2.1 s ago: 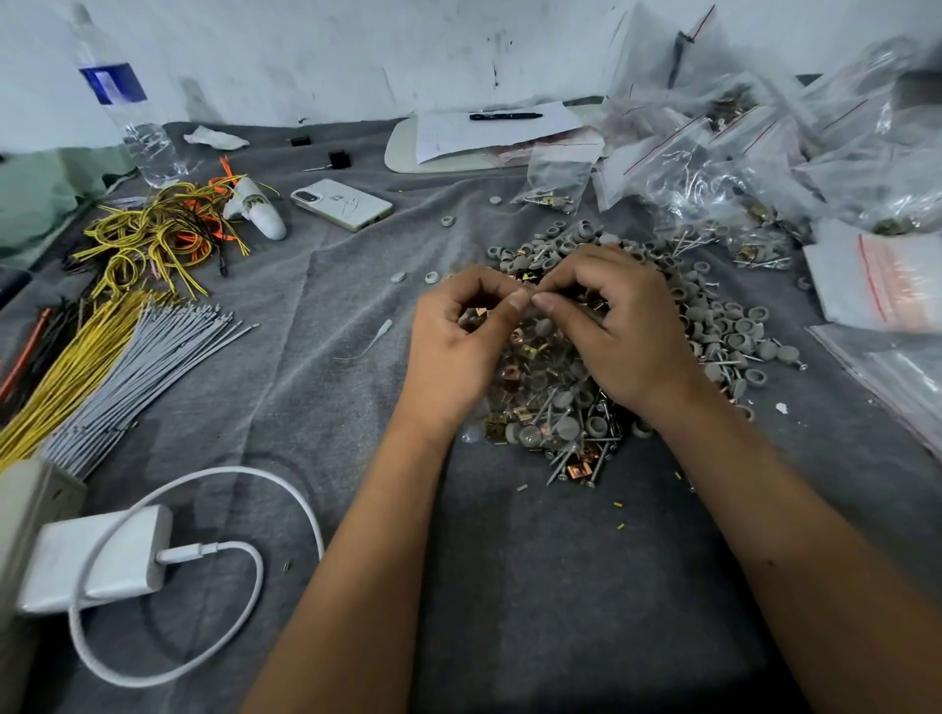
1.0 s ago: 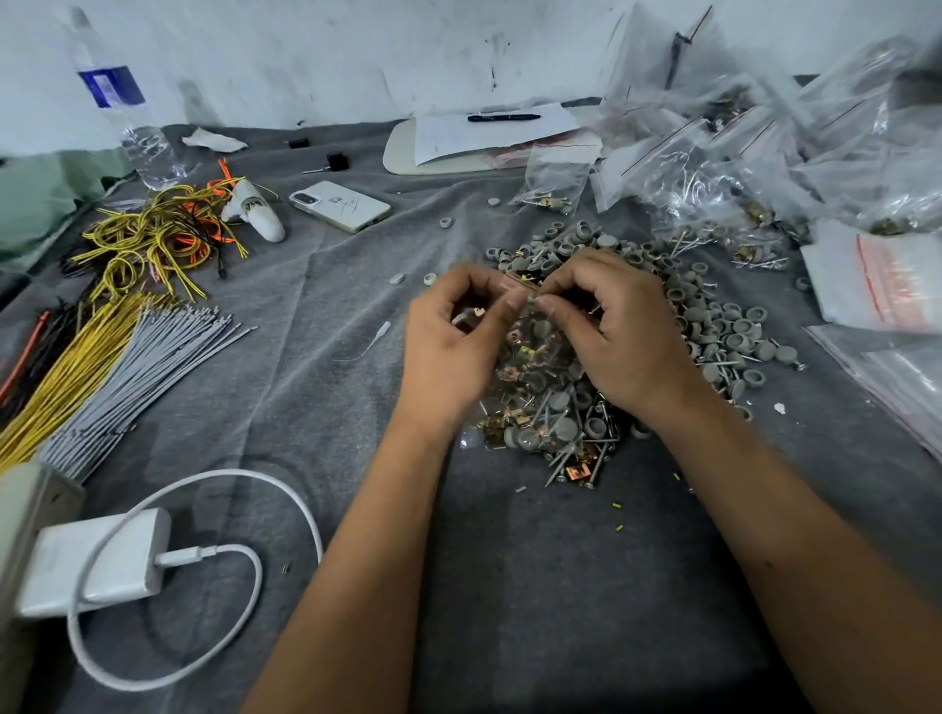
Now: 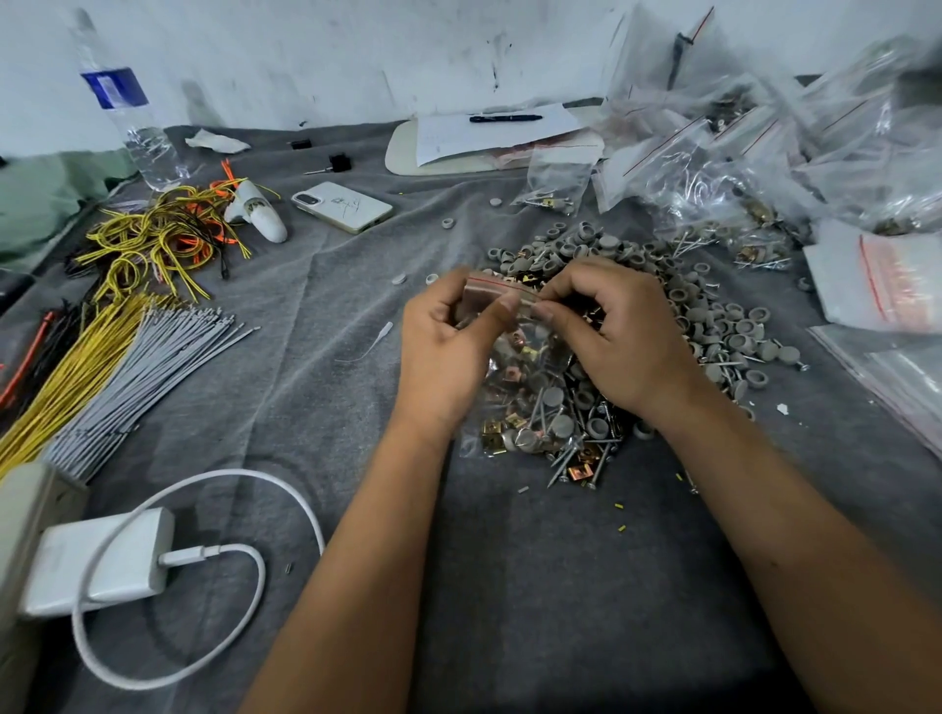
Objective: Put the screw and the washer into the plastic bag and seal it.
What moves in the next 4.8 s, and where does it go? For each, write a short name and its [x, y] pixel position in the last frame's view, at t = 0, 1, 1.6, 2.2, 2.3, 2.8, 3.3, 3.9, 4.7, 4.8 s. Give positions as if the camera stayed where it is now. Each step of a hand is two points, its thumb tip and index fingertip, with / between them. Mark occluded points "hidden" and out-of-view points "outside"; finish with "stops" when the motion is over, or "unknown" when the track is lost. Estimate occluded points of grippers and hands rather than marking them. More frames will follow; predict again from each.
clear zip bag of screws and washers: [514, 368] [512, 358] [542, 278] [530, 295] [531, 296] [688, 168] [714, 175] [729, 175] stops
small clear zip bag: hidden hidden hidden hidden hidden hidden hidden outside outside [860, 257]
left hand: [515, 301]/[514, 296] [495, 283]/[500, 281] [527, 217]/[533, 224] [474, 242]/[480, 255] [472, 236]/[480, 249] [672, 193]/[662, 194] [701, 243]/[698, 238] outside [912, 252]/[918, 246] [809, 224]/[831, 230]
right hand: [536, 307]/[539, 306] [547, 296]/[552, 298] [546, 282]/[533, 290] [566, 284]/[560, 314] [566, 282]/[560, 312] [743, 132]/[721, 166] [723, 235]/[716, 236] outside outside [923, 210]/[916, 243]

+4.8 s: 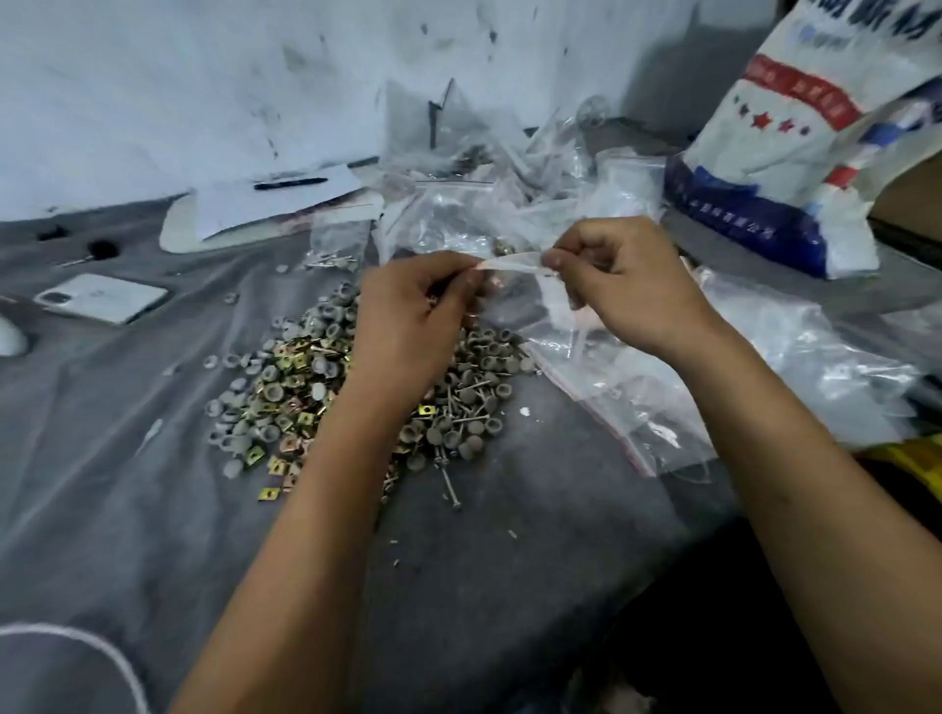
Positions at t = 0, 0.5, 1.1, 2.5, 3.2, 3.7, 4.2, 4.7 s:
small clear zip bag: [518, 291] outside [283, 333] [277, 350] [245, 357] [268, 330] [273, 339] [246, 379]
left hand: [473, 274]/[491, 276] outside [319, 383]/[296, 369] [312, 373]/[309, 375] [318, 378]/[303, 371] [299, 370]/[295, 382] [246, 376]/[239, 380] [238, 376]/[241, 368]
right hand: [544, 252]/[553, 274] [254, 324]/[279, 368] [323, 336]/[320, 361] [299, 347]/[311, 367] [310, 339]/[306, 365] [312, 367]/[316, 367] [335, 344]/[336, 335] [289, 465]/[287, 441]

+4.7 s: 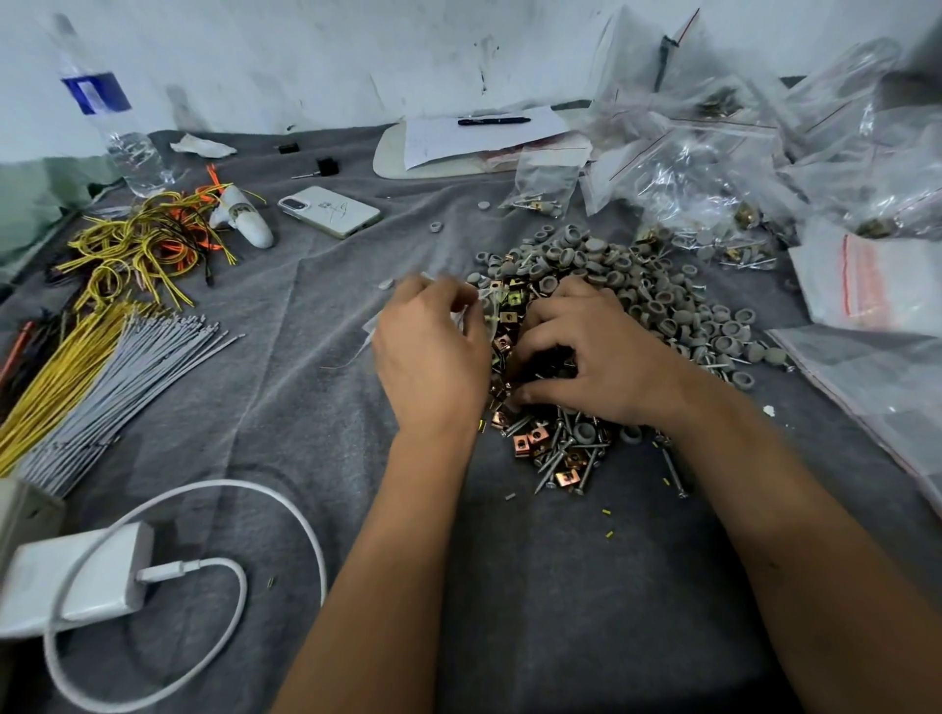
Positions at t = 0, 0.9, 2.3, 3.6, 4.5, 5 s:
small clear zip bag: [474, 305] [509, 315] [514, 325] [524, 325] stops
left hand: [468, 300]/[470, 293] [505, 304]/[499, 296] [498, 304]/[497, 298] [507, 310]/[509, 299] [498, 306]/[499, 295] [500, 306]/[502, 298]
right hand: [504, 400]/[502, 375] [532, 324]/[530, 309] [527, 313]/[517, 294] [530, 325]/[526, 306] [551, 384]/[567, 374] [546, 367]/[556, 355]

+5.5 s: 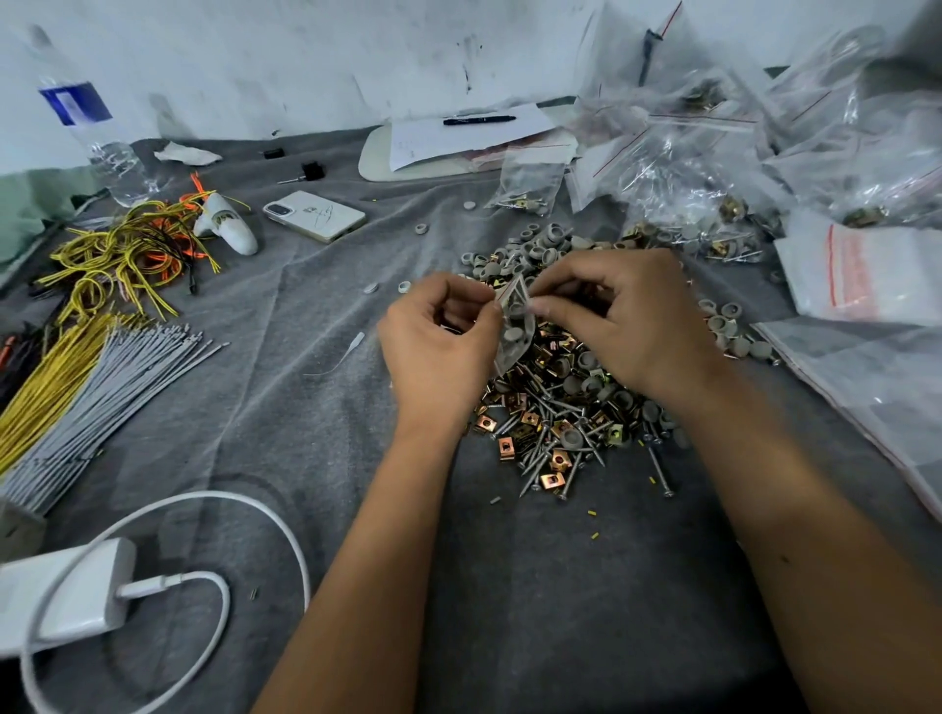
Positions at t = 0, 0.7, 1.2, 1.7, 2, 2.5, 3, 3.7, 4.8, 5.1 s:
small clear zip bag: [511, 324] [501, 320] [506, 321] [509, 324] [498, 320] [493, 315] [512, 325] [488, 310] [507, 331] [507, 328]
left hand: [493, 308]/[494, 301] [479, 307]/[482, 297] [486, 308]/[487, 299] [491, 309]/[491, 299] [479, 301]/[479, 295] [472, 301]/[474, 293] [494, 309]/[494, 302] [468, 294]/[467, 288] [489, 309]/[492, 301] [490, 304]/[492, 298]
right hand: [532, 304]/[530, 286] [564, 443]/[545, 410] [530, 363]/[533, 346] [535, 313]/[536, 289] [531, 451]/[515, 428] [494, 432]/[496, 422] [528, 303]/[546, 286] [517, 341]/[533, 335] [526, 324]/[519, 301] [527, 321]/[525, 305]

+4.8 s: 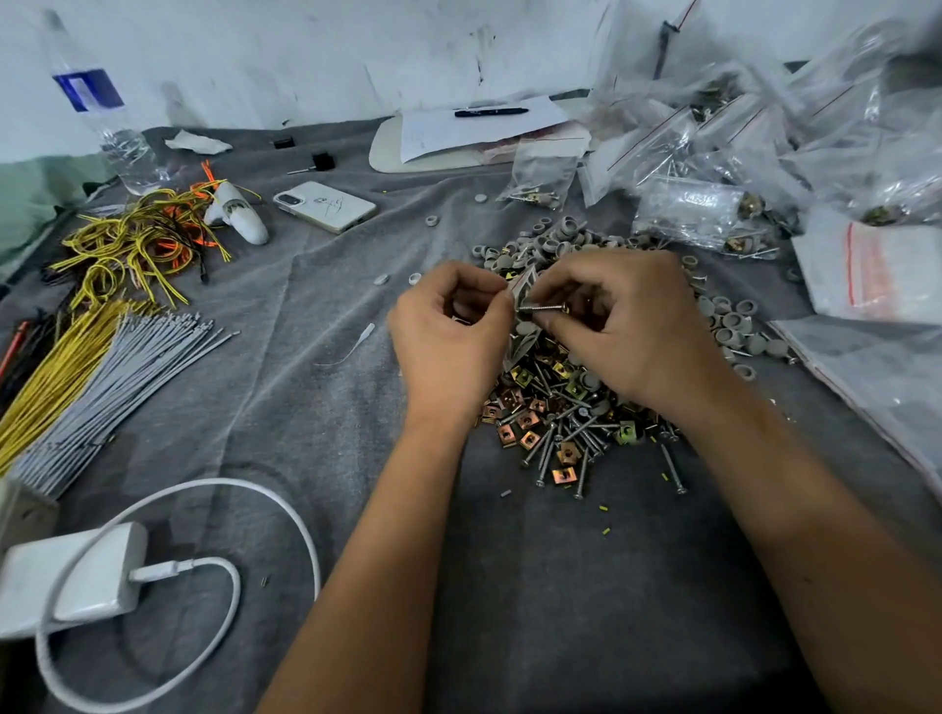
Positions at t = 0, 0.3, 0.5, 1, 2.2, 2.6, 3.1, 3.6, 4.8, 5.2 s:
small clear zip bag: [520, 324] [520, 321] [511, 315] [508, 317] [477, 307] [524, 321] [491, 311] [487, 309] [492, 310] [515, 319]
left hand: [502, 302]/[505, 293] [503, 297]/[505, 290] [491, 291]/[491, 282] [503, 294]/[495, 281] [461, 283]/[454, 275] [516, 297]/[512, 295] [475, 285]/[473, 278] [469, 284]/[469, 275] [471, 285]/[469, 280] [499, 295]/[495, 290]
right hand: [539, 317]/[533, 294] [541, 315]/[539, 298] [543, 325]/[534, 311] [528, 324]/[543, 302] [521, 471]/[530, 454] [530, 299]/[539, 295] [512, 408]/[509, 341] [524, 405]/[499, 334] [516, 419]/[526, 405] [532, 315]/[536, 300]

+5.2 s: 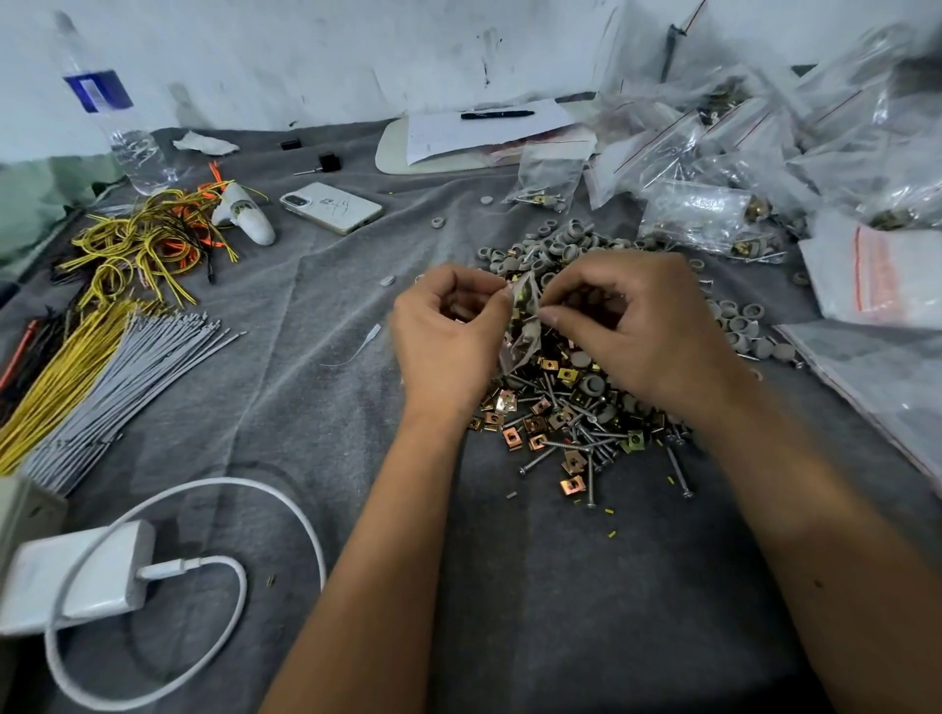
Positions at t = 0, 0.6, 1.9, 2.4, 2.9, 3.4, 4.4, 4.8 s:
small clear zip bag: [521, 321] [499, 312] [504, 318] [528, 309] [485, 305] [483, 305] [499, 312] [471, 304]
left hand: [505, 297]/[502, 292] [484, 283]/[479, 279] [497, 283]/[491, 282] [510, 282]/[507, 280] [457, 274]/[454, 271] [456, 276]/[453, 273] [477, 283]/[473, 278] [449, 286]/[444, 277]
right hand: [539, 318]/[543, 303] [521, 385]/[525, 366] [502, 359]/[520, 320] [532, 314]/[549, 298] [512, 315]/[537, 320] [508, 395]/[532, 395] [528, 318]/[549, 301] [533, 386]/[544, 375]

